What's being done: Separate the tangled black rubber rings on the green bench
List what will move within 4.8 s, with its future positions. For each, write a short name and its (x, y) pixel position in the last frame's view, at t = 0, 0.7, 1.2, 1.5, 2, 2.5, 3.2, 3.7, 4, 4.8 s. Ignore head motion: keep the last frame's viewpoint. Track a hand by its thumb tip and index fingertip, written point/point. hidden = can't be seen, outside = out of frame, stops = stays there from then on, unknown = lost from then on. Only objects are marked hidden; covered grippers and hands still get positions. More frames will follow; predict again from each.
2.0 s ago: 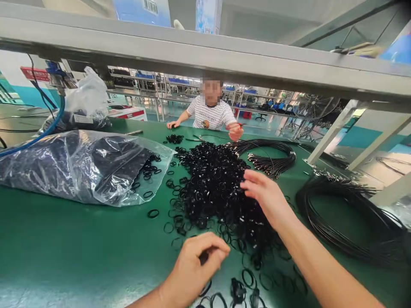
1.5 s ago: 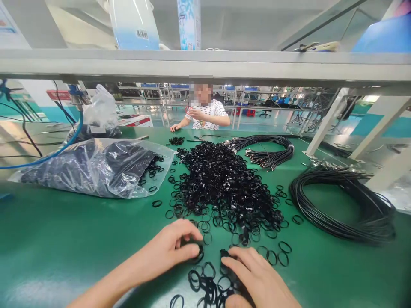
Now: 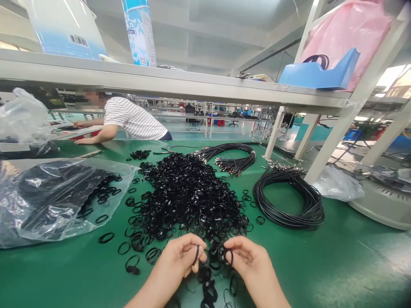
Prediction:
black rubber ring: (196, 255) (196, 250) (209, 270) (203, 269) (203, 264) (203, 259) (215, 278) (210, 265) (199, 256) (218, 261)
small clump of black rubber rings: (225, 256) (218, 253) (217, 262) (216, 262) hidden hidden hidden hidden hidden hidden
tangled bunch of black rubber rings: hidden hidden hidden hidden (213, 282) (215, 261) (211, 270) (214, 269) (200, 260) (209, 258)
left hand: (207, 246)/(209, 251) (206, 243)/(208, 246) (219, 263)/(213, 267) (216, 264)/(206, 266) (185, 242)/(197, 224) (205, 256)/(218, 254) (223, 271)/(224, 260) (219, 252)/(221, 256) (209, 253)/(211, 246) (226, 255)/(224, 261)
right hand: (224, 253)/(223, 250) (221, 256)/(221, 251) (218, 263)/(218, 261) unknown

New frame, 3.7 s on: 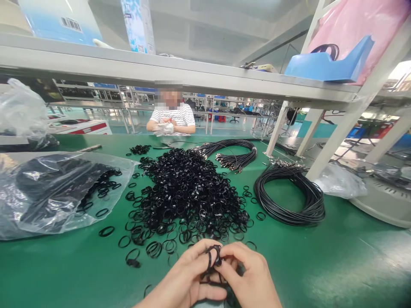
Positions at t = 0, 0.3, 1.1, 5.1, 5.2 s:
black rubber ring: (209, 260) (198, 251) (217, 256) (185, 216) (187, 220)
tangled bunch of black rubber rings: (214, 264) (199, 255) (209, 253) hidden hidden
left hand: (219, 248)/(221, 252) (209, 248)/(211, 241) (226, 250)/(224, 256) (189, 211)/(186, 218) unknown
right hand: (218, 260)/(215, 263) (226, 250)/(225, 249) (225, 252)/(228, 253) unknown

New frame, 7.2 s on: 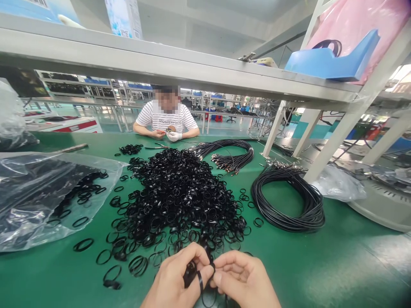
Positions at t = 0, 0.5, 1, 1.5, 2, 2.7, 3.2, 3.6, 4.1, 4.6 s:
black rubber ring: (200, 281) (202, 288) (191, 260) (175, 236) (172, 246) (192, 274) (198, 282) (185, 253) (192, 262) (190, 280)
tangled bunch of black rubber rings: (193, 274) (192, 281) (182, 258) (167, 238) (174, 273) (187, 286) (190, 275) (176, 286) (191, 290) (191, 285)
left hand: (209, 267)/(206, 279) (213, 274)/(214, 282) (200, 252)/(198, 265) (186, 226)/(181, 227) (185, 223)/(208, 244) (211, 249)/(216, 270) (217, 268)/(210, 278) (198, 238)/(204, 237) (203, 242)/(213, 252) (217, 262)/(213, 270)
right hand: (211, 278)/(214, 269) (218, 273)/(227, 269) (229, 265)/(231, 265) (230, 258)/(224, 258) unknown

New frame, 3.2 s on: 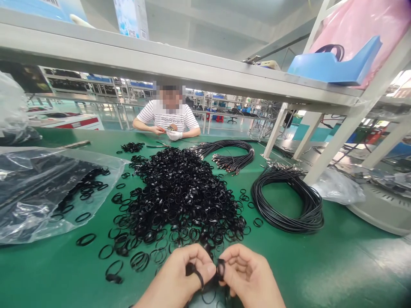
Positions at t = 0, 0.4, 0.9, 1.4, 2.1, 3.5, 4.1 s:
black rubber ring: (199, 278) (187, 250) (193, 259) (192, 275) (186, 265) (189, 274) (186, 257)
tangled bunch of black rubber rings: (191, 270) (177, 281) (192, 285) (192, 280) (180, 287) (178, 300) (177, 281)
left hand: (218, 264)/(210, 274) (200, 235)/(205, 235) (205, 239)/(213, 249) (218, 259)/(214, 267) (209, 245)/(202, 258) (216, 264)/(211, 249) (204, 242)/(200, 261)
right hand: (215, 265)/(221, 265) (241, 251)/(225, 242) (200, 282)/(200, 282) (219, 263)/(220, 254) (226, 254)/(229, 249) (225, 259)/(220, 259) (215, 264)/(218, 276)

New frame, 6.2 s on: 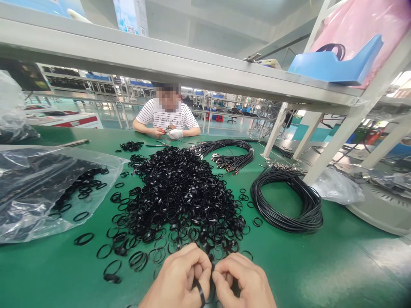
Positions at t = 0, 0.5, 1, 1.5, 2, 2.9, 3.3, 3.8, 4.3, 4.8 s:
black rubber ring: (200, 293) (196, 283) (202, 293) (183, 253) (190, 259) (177, 249) (171, 240) (168, 244) (167, 241) (169, 240)
left hand: (206, 276)/(208, 288) (203, 269)/(203, 276) (208, 273)/(207, 284) (199, 240)/(194, 253) (205, 236)/(208, 244) (198, 233)/(197, 234) (189, 231)/(192, 229) (185, 234)/(188, 240) (184, 232)/(189, 225) (166, 250)/(172, 256)
right hand: (221, 274)/(218, 287) (222, 266)/(217, 276) (220, 272)/(214, 280) (241, 240)/(236, 243) (199, 280)/(196, 283) (229, 247)/(224, 244) (224, 270)/(218, 271) outside outside (243, 229)/(235, 219)

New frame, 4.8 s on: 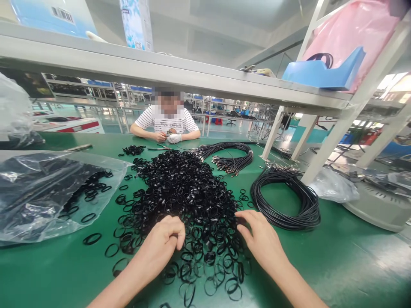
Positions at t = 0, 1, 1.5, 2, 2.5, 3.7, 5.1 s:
black rubber ring: (175, 237) (177, 247) (182, 259) (175, 250) (176, 253) (182, 243) (181, 242)
knot of black rubber rings: hidden (202, 233) (199, 240) (193, 243) (187, 252) (192, 235) (196, 237)
left hand: (172, 246)/(177, 251) (197, 227)/(200, 230) (208, 240)/(204, 237) (197, 224)/(186, 247) (202, 229)/(194, 248) (204, 224)/(204, 231) (200, 231)/(204, 223)
right hand: (243, 226)/(236, 218) (209, 230)/(209, 226) (201, 236)/(201, 235) (202, 239)/(197, 241) (214, 218)/(216, 230) (224, 224)/(219, 221) (213, 234)/(208, 240)

